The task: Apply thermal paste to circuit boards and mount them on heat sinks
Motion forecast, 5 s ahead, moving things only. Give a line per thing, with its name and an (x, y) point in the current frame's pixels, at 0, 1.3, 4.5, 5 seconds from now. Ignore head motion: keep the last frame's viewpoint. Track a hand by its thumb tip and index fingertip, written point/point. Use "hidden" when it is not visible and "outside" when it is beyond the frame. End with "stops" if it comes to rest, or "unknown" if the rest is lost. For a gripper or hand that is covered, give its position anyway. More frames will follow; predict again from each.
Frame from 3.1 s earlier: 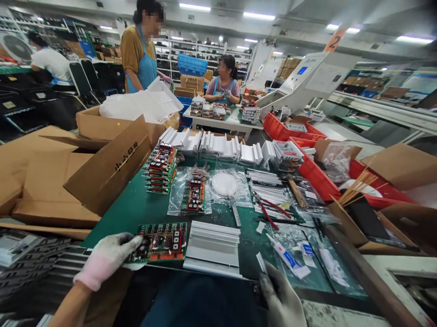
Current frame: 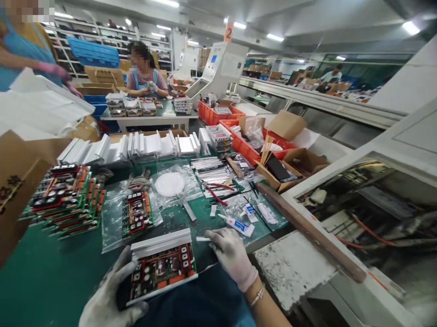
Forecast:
red and green circuit board: (163, 271) (165, 271) hidden (172, 264)
aluminum heat sink: (163, 253) (164, 253) hidden (170, 247)
left hand: (140, 292)/(134, 264) (143, 295)/(137, 269) outside unknown
right hand: (213, 242)/(202, 235) (201, 241)/(192, 244) unknown

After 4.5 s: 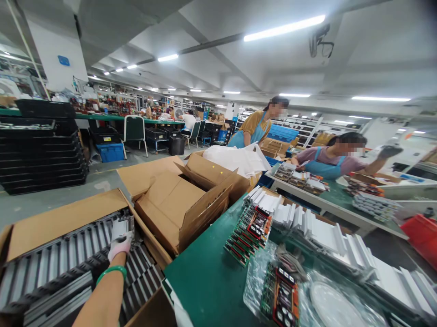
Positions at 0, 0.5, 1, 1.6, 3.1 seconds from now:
gray plastic cover: (123, 229) (168, 284) outside outside outside

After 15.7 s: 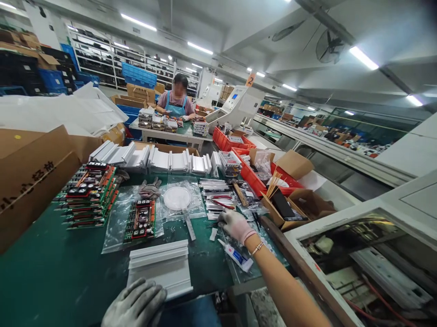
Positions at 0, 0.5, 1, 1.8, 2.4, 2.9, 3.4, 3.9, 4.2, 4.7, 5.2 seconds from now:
thin black strip: hidden hidden (177, 311) (207, 269) (201, 280) (189, 283) (171, 290) (166, 290) (172, 292) (158, 298) (158, 298)
right hand: (220, 224)/(219, 223) (191, 282)/(179, 280) (181, 316)/(182, 309) (232, 270)/(223, 269) (228, 275)/(221, 279) (211, 277)/(203, 283) (194, 289)/(173, 293) (211, 286)/(199, 278) (193, 286)/(189, 281) (194, 289)/(189, 284) (195, 245)/(190, 244)

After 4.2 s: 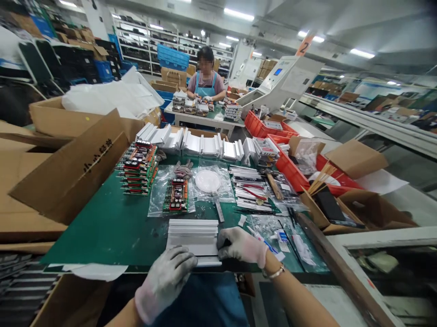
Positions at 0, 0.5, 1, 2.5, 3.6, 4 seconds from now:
thin black strip: (203, 256) (191, 258) (191, 258) hidden hidden hidden
red and green circuit board: (176, 195) (176, 195) hidden (174, 176) (181, 178) (182, 178)
flat metal spatula: (219, 211) (219, 211) (217, 211) (227, 171) (220, 182) (231, 175)
left hand: (189, 264)/(198, 262) (167, 210)/(173, 203) unknown
right hand: (220, 257)/(217, 251) (222, 259)/(217, 254) (223, 222)/(218, 221) (223, 160)/(222, 169) (214, 177)/(212, 178) (223, 167)/(221, 168)

